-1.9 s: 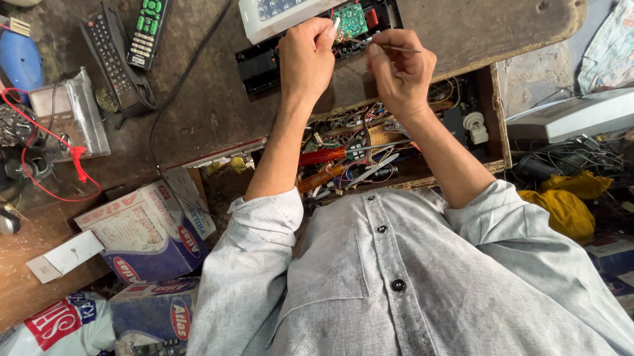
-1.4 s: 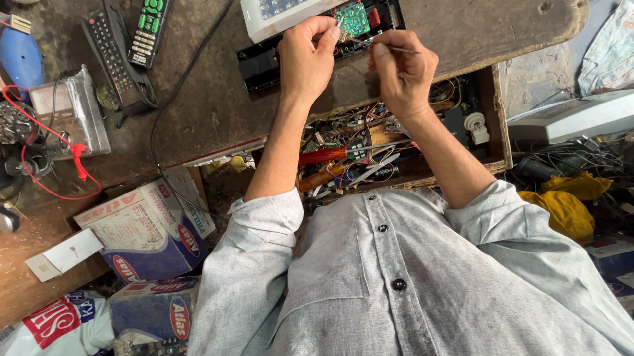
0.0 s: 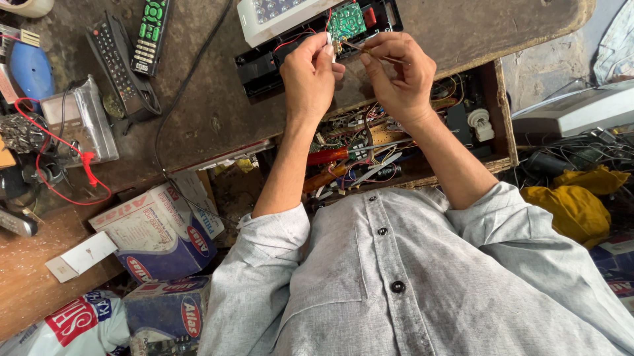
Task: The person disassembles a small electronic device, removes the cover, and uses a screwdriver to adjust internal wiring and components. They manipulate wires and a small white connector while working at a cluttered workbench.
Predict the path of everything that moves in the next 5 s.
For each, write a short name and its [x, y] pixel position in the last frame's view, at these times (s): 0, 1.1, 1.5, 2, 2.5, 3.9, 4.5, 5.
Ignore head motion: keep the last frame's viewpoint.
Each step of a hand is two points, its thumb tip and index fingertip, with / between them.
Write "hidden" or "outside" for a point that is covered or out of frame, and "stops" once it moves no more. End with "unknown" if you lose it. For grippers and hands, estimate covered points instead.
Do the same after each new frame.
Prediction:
thin metal screwdriver: [371, 55] [373, 61] [369, 65] [369, 66] [371, 70] [389, 93] [416, 114] [404, 98]
small white wired switch connector: [332, 45] [331, 47] [332, 47] [333, 48] [332, 48] [341, 83] [347, 92] [348, 88]
left hand: [329, 45]/[333, 34] [329, 46]/[334, 36] [329, 47]/[333, 36] [331, 48]/[335, 38] [329, 46]/[333, 37] [336, 95]/[340, 84] [344, 100]/[347, 98] [350, 89]/[354, 86]
right hand: [365, 54]/[378, 52] [364, 61]/[376, 62] [362, 64]/[376, 66] [361, 65]/[374, 66] [361, 69]/[375, 70] [392, 100]/[387, 89] [405, 117]/[402, 106] [397, 100]/[401, 92]

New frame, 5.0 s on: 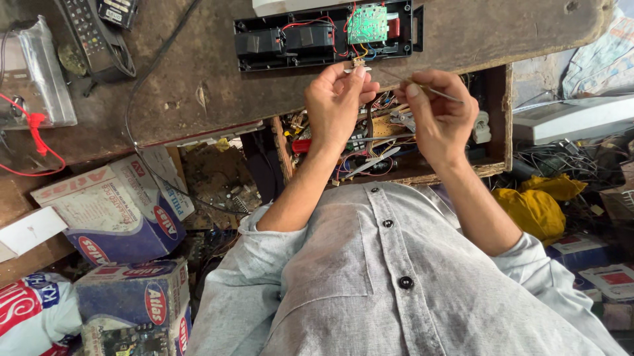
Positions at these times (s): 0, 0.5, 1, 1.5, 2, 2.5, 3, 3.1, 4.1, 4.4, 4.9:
thin metal screwdriver: [420, 85] [402, 70] [400, 65] [409, 64] [388, 61] [405, 64] [403, 63] [409, 65] [404, 70] stops
right hand: [413, 86]/[418, 78] [395, 65]/[394, 59] [393, 61]/[391, 58] [402, 57]/[400, 57] [382, 57]/[380, 53] [398, 60]/[395, 58] [398, 60]/[394, 60] [401, 60]/[397, 59] [396, 64]/[393, 63] stops

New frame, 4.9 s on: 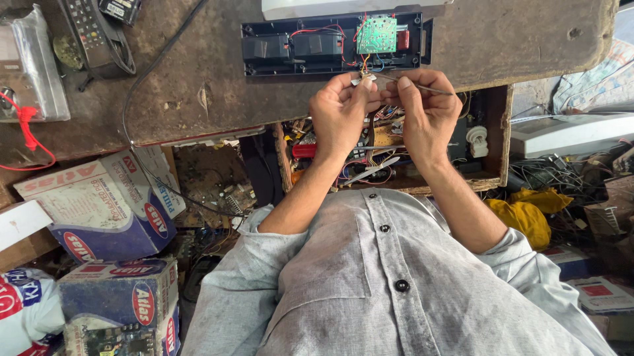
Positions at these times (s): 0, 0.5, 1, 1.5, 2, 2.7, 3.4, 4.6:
thin metal screwdriver: [413, 85] [409, 90] [412, 86] [414, 86] [409, 82] [416, 70] [416, 76] [412, 87]
right hand: [406, 79]/[402, 77] [402, 82]/[398, 82] [408, 83]/[405, 82] [410, 81]/[408, 79] [404, 78]/[400, 76] [410, 67]/[404, 68] [408, 72]/[402, 73] [406, 81]/[402, 80]

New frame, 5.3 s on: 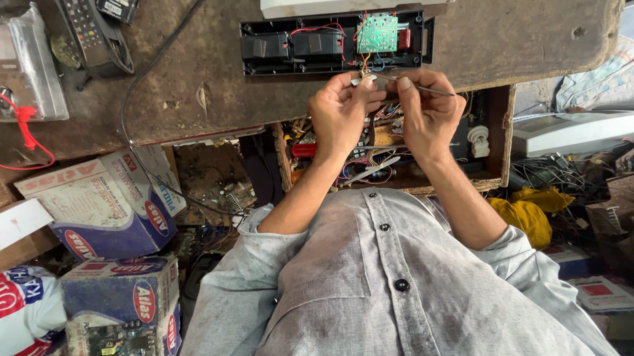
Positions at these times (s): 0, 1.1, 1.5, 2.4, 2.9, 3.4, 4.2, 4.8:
thin metal screwdriver: [413, 86] [411, 87] [413, 85] [501, 25] [496, 40] [467, 156] [436, 123] [436, 81]
wooden drawer full of tools and wires: [393, 142] [393, 142] [393, 142] [393, 142] [393, 142] [388, 142] [398, 123] [398, 123]
left hand: [368, 79]/[369, 76] [368, 81]/[369, 77] [369, 79]/[370, 75] [371, 68]/[365, 63] [370, 93]/[350, 83] [324, 212]/[316, 200] [331, 136]/[323, 130] [364, 80]/[368, 71]
right hand: [406, 78]/[402, 79] [405, 80]/[402, 80] [407, 79]/[404, 78] [496, 18]/[506, 21] [490, 27]/[499, 18] [444, 158]/[444, 161] [398, 133]/[408, 136] [391, 87]/[407, 94]

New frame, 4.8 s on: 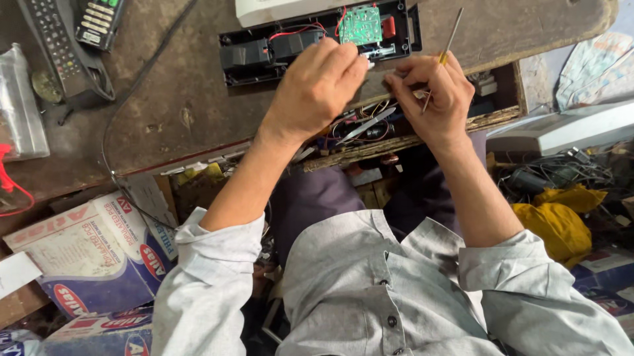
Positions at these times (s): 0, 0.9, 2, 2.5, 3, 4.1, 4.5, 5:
thin metal screwdriver: [443, 59] [459, 46] [432, 71] [422, 69] [396, 73] [389, 69] [392, 78] [396, 71]
small white wired switch connector: [369, 64] [344, 22] [338, 36] [344, 41] [340, 37] stops
left hand: [356, 69]/[358, 59] [343, 20]/[345, 13] [347, 28]/[356, 11] [354, 25]/[363, 12] [350, 16]/[365, 14] [354, 17]/[367, 11] stops
right hand: [390, 75]/[410, 80] [416, 61]/[423, 65] [434, 57]/[422, 60] [408, 65]/[412, 61] [378, 68]/[394, 65] [375, 59]/[387, 57] [373, 71]/[395, 69] [391, 69]/[399, 61]

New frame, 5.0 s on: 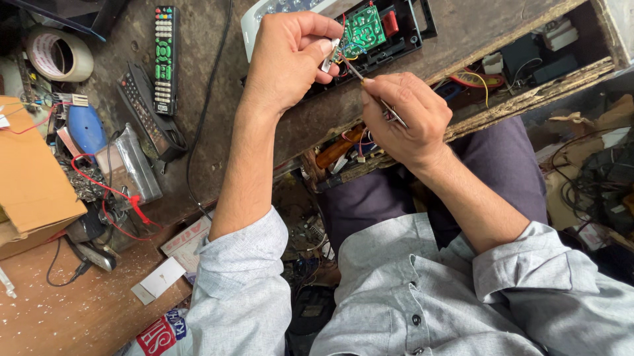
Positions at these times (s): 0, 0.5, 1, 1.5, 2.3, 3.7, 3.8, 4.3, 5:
left hand: [332, 40]/[343, 29] [329, 42]/[337, 27] [325, 47]/[332, 32] [326, 48]/[334, 35] [327, 49]/[336, 35] stops

